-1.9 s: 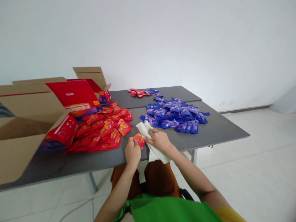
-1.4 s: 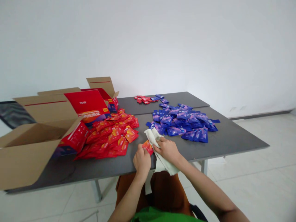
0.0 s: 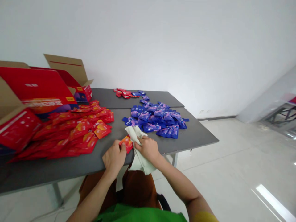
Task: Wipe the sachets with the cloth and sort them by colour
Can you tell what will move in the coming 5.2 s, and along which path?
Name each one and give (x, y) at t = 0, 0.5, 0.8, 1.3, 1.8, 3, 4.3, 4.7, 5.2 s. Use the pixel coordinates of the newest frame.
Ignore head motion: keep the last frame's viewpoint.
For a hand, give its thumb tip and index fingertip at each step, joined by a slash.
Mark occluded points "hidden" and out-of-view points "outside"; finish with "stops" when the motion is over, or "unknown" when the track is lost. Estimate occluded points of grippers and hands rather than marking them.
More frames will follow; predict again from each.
white cloth: (139, 152) (126, 139) (123, 151) (130, 152) (132, 152) (125, 154) (137, 148) (138, 141) (138, 138)
red sachet: (127, 144) (119, 145) (136, 137) (137, 136) (135, 137) (136, 137) hidden hidden hidden
left hand: (123, 143)/(122, 144) (118, 148)/(120, 148) (116, 153)/(118, 154) (123, 150)/(126, 153) (123, 151)/(125, 154) (121, 147)/(123, 145) (62, 106)/(60, 108) (116, 94)/(116, 96) (129, 94)/(124, 96)
right hand: (135, 143)/(136, 138) (124, 140)/(124, 133) (119, 146)/(122, 143) (124, 147)/(128, 143) (129, 149)/(130, 143) (121, 149)/(123, 142) (135, 139)/(137, 135) (138, 138)/(138, 135) unknown

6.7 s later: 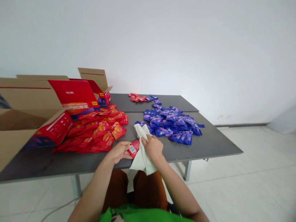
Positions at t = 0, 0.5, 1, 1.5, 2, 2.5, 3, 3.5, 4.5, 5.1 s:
white cloth: (143, 151) (143, 158) (142, 155) (140, 157) (144, 156) (156, 148) (135, 155) (140, 155) (142, 158) (148, 154)
red sachet: (134, 148) (135, 147) (134, 148) (132, 147) (134, 135) (133, 140) (136, 135) (133, 139) (133, 136) (132, 144)
left hand: (133, 146)/(135, 145) (135, 145)/(137, 144) (134, 145)/(136, 144) (135, 144)/(136, 144) (134, 145)/(133, 144) (135, 147)/(134, 148) (131, 150)/(125, 138) (134, 149)/(113, 136) (130, 150)/(116, 136) (134, 149)/(118, 137)
right hand: (141, 139)/(144, 136) (143, 143)/(147, 140) (141, 144)/(145, 141) (138, 144)/(142, 139) (142, 148)/(145, 141) (156, 139)/(158, 134) (131, 150)/(131, 140) (132, 149)/(136, 144) (131, 151)/(135, 150) (138, 147)/(144, 144)

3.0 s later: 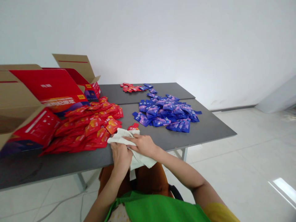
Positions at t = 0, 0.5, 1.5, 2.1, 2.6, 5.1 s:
white cloth: (133, 149) (139, 148) (141, 151) (147, 147) (150, 145) hidden
red sachet: (133, 128) (130, 133) (130, 130) (129, 138) (130, 141) hidden
left hand: (129, 144)/(122, 133) (132, 143)/(108, 133) (128, 144)/(111, 132) (132, 143)/(113, 133) (121, 146)/(123, 138) unknown
right hand: (129, 145)/(127, 134) (130, 143)/(134, 138) (129, 146)/(134, 143) (136, 141)/(142, 137) (147, 137)/(150, 132) unknown

